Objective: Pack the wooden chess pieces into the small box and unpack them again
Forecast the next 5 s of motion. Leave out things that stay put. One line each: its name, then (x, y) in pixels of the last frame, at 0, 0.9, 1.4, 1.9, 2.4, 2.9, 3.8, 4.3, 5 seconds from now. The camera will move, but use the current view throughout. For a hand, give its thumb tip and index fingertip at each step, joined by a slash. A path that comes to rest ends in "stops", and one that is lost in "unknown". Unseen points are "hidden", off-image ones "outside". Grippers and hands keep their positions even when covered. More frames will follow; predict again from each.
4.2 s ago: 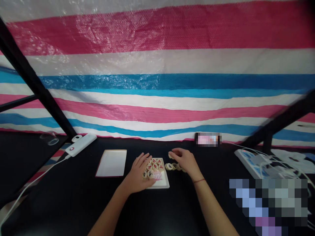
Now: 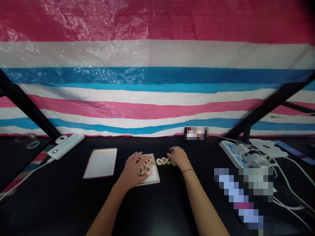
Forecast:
round wooden chess piece: (159, 162) (159, 162) (159, 162) (159, 162) (159, 162) (159, 162) (159, 162) (158, 161) (139, 164)
round wooden chess piece: hidden (175, 151) (155, 158) (153, 171) hidden hidden hidden hidden hidden
round wooden chess piece: hidden hidden hidden (168, 154) (160, 161) (154, 170) (153, 169) (153, 169) hidden
left hand: (145, 174)/(147, 157) (146, 168)/(148, 156) (153, 162)/(154, 157) (154, 174)/(155, 171) (151, 175)/(153, 167) (146, 175)/(146, 157) (146, 175)/(146, 158) (143, 171)/(144, 158) (134, 171)/(138, 164)
right hand: (169, 154)/(168, 152) (172, 152)/(171, 149) (152, 158)/(152, 153) (168, 151)/(169, 149) (161, 162)/(159, 158) (154, 173)/(152, 176) (177, 164)/(175, 162) (160, 163)/(152, 158) (137, 167)/(137, 161)

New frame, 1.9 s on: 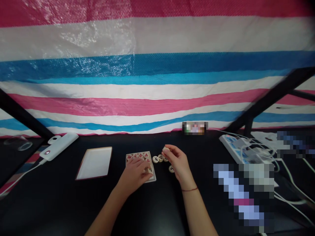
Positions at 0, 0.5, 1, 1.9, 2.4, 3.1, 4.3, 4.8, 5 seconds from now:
round wooden chess piece: (156, 159) (156, 159) (156, 159) (156, 159) (155, 158) (133, 164) (141, 165) (132, 179) (131, 179)
round wooden chess piece: (165, 151) (156, 159) (150, 168) (149, 167) (149, 167) hidden hidden hidden hidden
left hand: (150, 173)/(150, 169) (148, 173)/(150, 165) (143, 173)/(142, 155) (143, 173)/(143, 155) (139, 170)/(140, 156) (128, 171)/(132, 163) (132, 184)/(131, 182) (129, 177)/(122, 172) (123, 170)/(120, 173)
right hand: (164, 148)/(165, 146) (156, 160)/(155, 156) (150, 172)/(147, 175) (174, 161)/(172, 158) (156, 161)/(149, 155) (131, 167)/(132, 160) (140, 170)/(139, 164) (128, 188)/(132, 183) (130, 185)/(132, 186)

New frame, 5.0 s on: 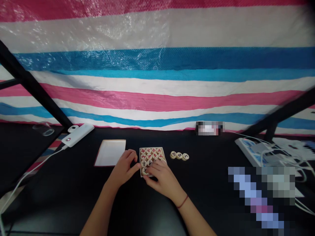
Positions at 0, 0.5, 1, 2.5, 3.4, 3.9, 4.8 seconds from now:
round wooden chess piece: (173, 155) (173, 155) (173, 155) (158, 167) (153, 170) (152, 171) (150, 173)
left hand: (139, 162)/(136, 164) (149, 176)/(149, 172) (151, 178)/(151, 169) (150, 175)/(152, 172) (146, 172)/(150, 168) (146, 172)/(151, 169) (154, 174)/(154, 169)
right hand: (144, 176)/(147, 177) (169, 156)/(169, 148) (173, 156)/(170, 150) (155, 170)/(155, 165) (155, 170)/(151, 172) (156, 174)/(153, 178) (180, 160)/(174, 152)

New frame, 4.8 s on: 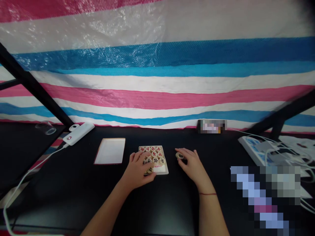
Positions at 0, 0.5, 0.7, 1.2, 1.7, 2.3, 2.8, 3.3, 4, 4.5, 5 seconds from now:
round wooden chess piece: (180, 156) (170, 159) (162, 167) (160, 168) (157, 168) (157, 169) hidden hidden (155, 166) stops
round wooden chess piece: (186, 156) (186, 156) (186, 156) (186, 156) (186, 156) (185, 157) (172, 167) (172, 170) (163, 169) (162, 164) (162, 164)
left hand: (153, 172)/(154, 167) (157, 174)/(154, 165) (157, 175)/(155, 162) (156, 176)/(155, 166) (144, 169)/(146, 168) (156, 176)/(161, 169) (159, 176)/(163, 167) (159, 175)/(163, 166) (155, 171)/(157, 163) (154, 174)/(155, 155) (122, 150)/(121, 147)
right hand: (180, 158)/(174, 150) (170, 160)/(167, 153) (159, 170)/(156, 163) (158, 172)/(155, 166) (160, 170)/(154, 168) (185, 160)/(180, 154) (168, 168)/(164, 164) (167, 171)/(163, 166) (160, 174)/(158, 164) (164, 171)/(163, 164) (164, 160)/(168, 152)

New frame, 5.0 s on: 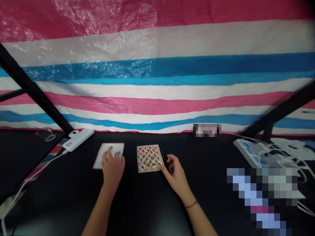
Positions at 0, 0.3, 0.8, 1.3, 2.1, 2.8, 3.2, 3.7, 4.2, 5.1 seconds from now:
printed cardboard box lid: (109, 156) (132, 144) (148, 150) (150, 155) (150, 155) (148, 154) (148, 154) (148, 154) (150, 155) (123, 154)
left hand: (122, 155)/(121, 152) (128, 147)/(130, 146) (133, 151)/(136, 148) (136, 156)/(136, 150) (135, 156)/(136, 152) (131, 147)/(130, 153) (132, 150)/(130, 156) (133, 150)/(133, 149) (137, 153)/(138, 149) (106, 141)/(107, 138)
right hand: (163, 165)/(166, 157) (160, 161)/(162, 152) (158, 152)/(158, 147) (159, 157)/(158, 152) (156, 161)/(156, 151) (164, 148)/(165, 155) (164, 149)/(166, 157) (163, 151)/(165, 157) (160, 151)/(160, 154) (114, 150)/(111, 148)

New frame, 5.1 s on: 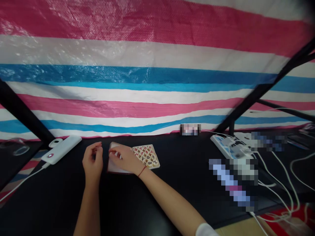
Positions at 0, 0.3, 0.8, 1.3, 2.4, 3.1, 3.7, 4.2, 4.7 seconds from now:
small chess box tray: (146, 157) (146, 157) (146, 158) (146, 158) (142, 161) stops
round wooden chess piece: hidden hidden hidden (135, 150) (131, 152) (140, 152) (159, 143) stops
left hand: (100, 147)/(100, 143) (113, 150)/(115, 147) (131, 157)/(131, 154) (131, 159)/(132, 155) (132, 151)/(131, 153) (145, 152)/(142, 152) (129, 153)/(129, 151) (131, 154)/(131, 152) (135, 152)/(131, 154)
right hand: (110, 156)/(106, 154) (137, 143)/(134, 142) (154, 149)/(151, 149) (154, 150)/(150, 149) (152, 153)/(148, 152) (146, 157)/(143, 149) (159, 144)/(158, 142) stops

